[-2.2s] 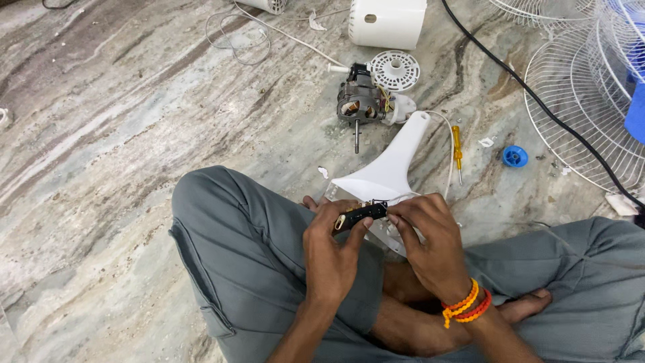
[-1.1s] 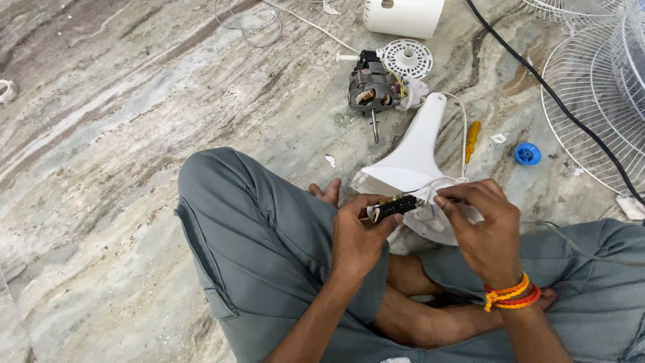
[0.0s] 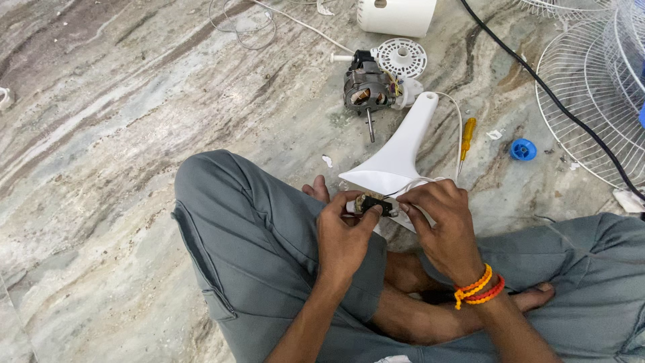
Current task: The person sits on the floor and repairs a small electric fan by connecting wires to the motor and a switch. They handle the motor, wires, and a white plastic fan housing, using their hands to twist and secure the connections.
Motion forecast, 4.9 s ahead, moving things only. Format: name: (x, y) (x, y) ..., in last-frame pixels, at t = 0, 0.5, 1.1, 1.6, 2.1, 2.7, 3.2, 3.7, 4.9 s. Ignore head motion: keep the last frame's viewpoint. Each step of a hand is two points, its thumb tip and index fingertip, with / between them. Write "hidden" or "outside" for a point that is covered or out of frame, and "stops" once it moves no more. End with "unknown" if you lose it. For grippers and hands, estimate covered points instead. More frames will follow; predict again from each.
left hand: (379, 208)/(368, 199) (380, 212)/(370, 199) (381, 206)/(368, 195) (382, 212)/(370, 199) (382, 211)/(373, 195) (382, 217)/(373, 199) (387, 218)/(379, 196) (388, 224)/(386, 201) (379, 227)/(384, 207)
right hand: (405, 208)/(400, 200) (401, 206)/(398, 198) (398, 207)/(395, 199) (400, 210)/(395, 198) (401, 211)/(395, 199) (400, 210)/(395, 199) (398, 213)/(394, 203) (398, 208)/(399, 198) (398, 217)/(390, 209)

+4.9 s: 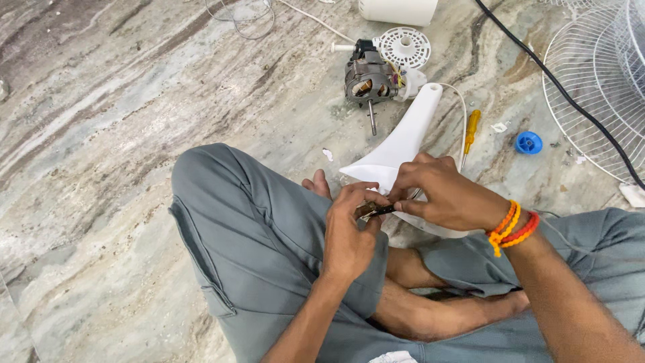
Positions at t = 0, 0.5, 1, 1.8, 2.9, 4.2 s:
black push-button switch: (376, 211) (381, 205) (385, 203) (384, 200) (373, 198) (474, 79)
white plastic fan housing: (395, 156) (395, 156) (395, 156) (395, 156) (395, 156) (444, 170)
left hand: (380, 222)/(386, 202) (385, 215)/(379, 189) (384, 206)/(377, 188) (377, 197)/(379, 191) (367, 188)/(357, 177) (490, 32)/(463, 55)
right hand: (399, 212)/(391, 204) (401, 207)/(398, 199) (401, 207)/(395, 199) (415, 212)/(405, 200) (433, 214)/(442, 185) (473, 183)/(495, 148)

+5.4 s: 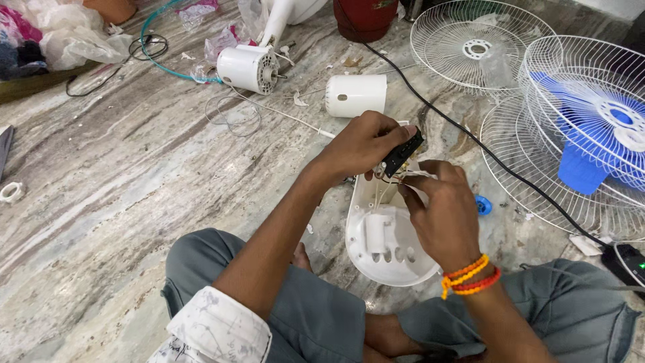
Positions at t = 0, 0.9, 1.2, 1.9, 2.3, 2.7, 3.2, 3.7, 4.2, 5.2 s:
black push-button switch: (402, 153) (418, 156) (430, 164) (353, 218) (337, 221) (340, 230) (340, 211) (336, 222) (337, 236) (333, 241)
white plastic fan housing: (388, 222) (414, 236) (415, 248) (401, 261) (385, 241) (385, 226) (367, 203) (363, 202) (360, 204) (353, 208)
left hand: (412, 127)/(398, 158) (427, 123)/(412, 149) (441, 128)/(425, 149) (363, 221)/(353, 185) (341, 215)/(326, 191) (343, 225)/(329, 204) (340, 207)/(327, 191) (332, 219)/(325, 204) (337, 229)/(327, 220) (335, 236)/(325, 221)
right hand: (406, 190)/(403, 179) (426, 199)/(426, 188) (434, 209)/(439, 198) (388, 243)/(383, 230) (374, 220)/(369, 211) (378, 223)/(369, 215) (377, 207)/(373, 203) (366, 224)/(360, 216) (357, 236)/(358, 226) (353, 239)/(352, 229)

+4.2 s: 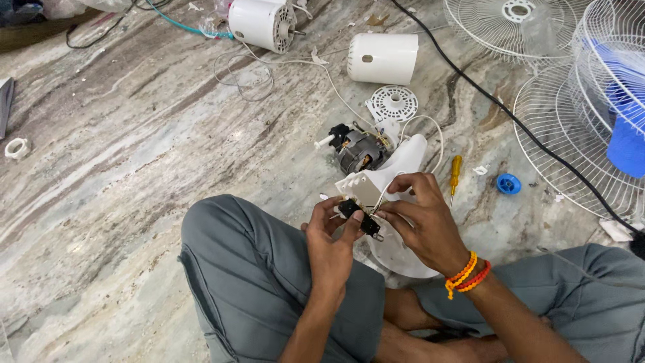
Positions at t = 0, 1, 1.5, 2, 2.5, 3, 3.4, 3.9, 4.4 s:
left hand: (360, 211)/(348, 200) (357, 218)/(346, 201) (364, 222)/(350, 205) (349, 221)/(342, 203) (355, 226)/(345, 207) stops
right hand: (381, 219)/(383, 209) (376, 222)/(375, 212) (377, 224)/(372, 214) (372, 222)/(371, 215) (369, 224)/(369, 217) stops

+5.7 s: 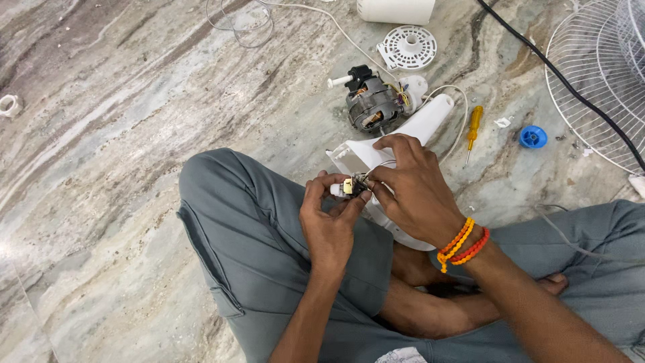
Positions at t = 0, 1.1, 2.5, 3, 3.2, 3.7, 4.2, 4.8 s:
black push-button switch: (352, 187) (352, 186) (355, 191) (357, 192) (356, 193) (355, 193) (354, 197) (354, 202)
left hand: (368, 194)/(352, 181) (368, 193)/(352, 178) (364, 199)/(356, 180) (365, 201)/(359, 179) (366, 201)/(359, 179) (358, 194)/(354, 175) (365, 181)/(365, 176) (366, 182)/(369, 185)

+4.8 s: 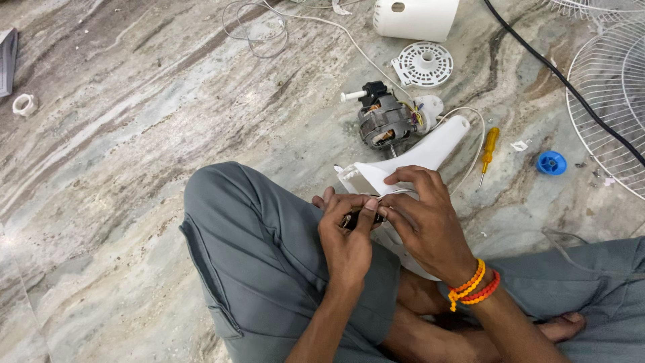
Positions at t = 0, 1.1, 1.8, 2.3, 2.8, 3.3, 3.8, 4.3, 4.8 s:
black push-button switch: (360, 219) (357, 220) (355, 219) (360, 218) (386, 192) (383, 197) (380, 194) stops
white plastic fan housing: (400, 174) (400, 174) (400, 174) (404, 176) (416, 155) (418, 153) (420, 146) (419, 140) (423, 140)
left hand: (373, 199)/(377, 202) (376, 206)/(378, 202) (373, 201)/(373, 204) (368, 192)/(369, 206) (393, 194)/(384, 179) (393, 202)/(382, 186) (393, 203)/(370, 189) (391, 200)/(374, 185) (385, 201)/(372, 186)
right hand: (380, 213)/(382, 205) (385, 212)/(383, 201) (382, 212)/(380, 201) (381, 214)/(379, 203) (403, 186)/(402, 176) (400, 190)/(395, 179) (395, 187)/(393, 177) (394, 185)/(401, 172) (394, 187)/(399, 169)

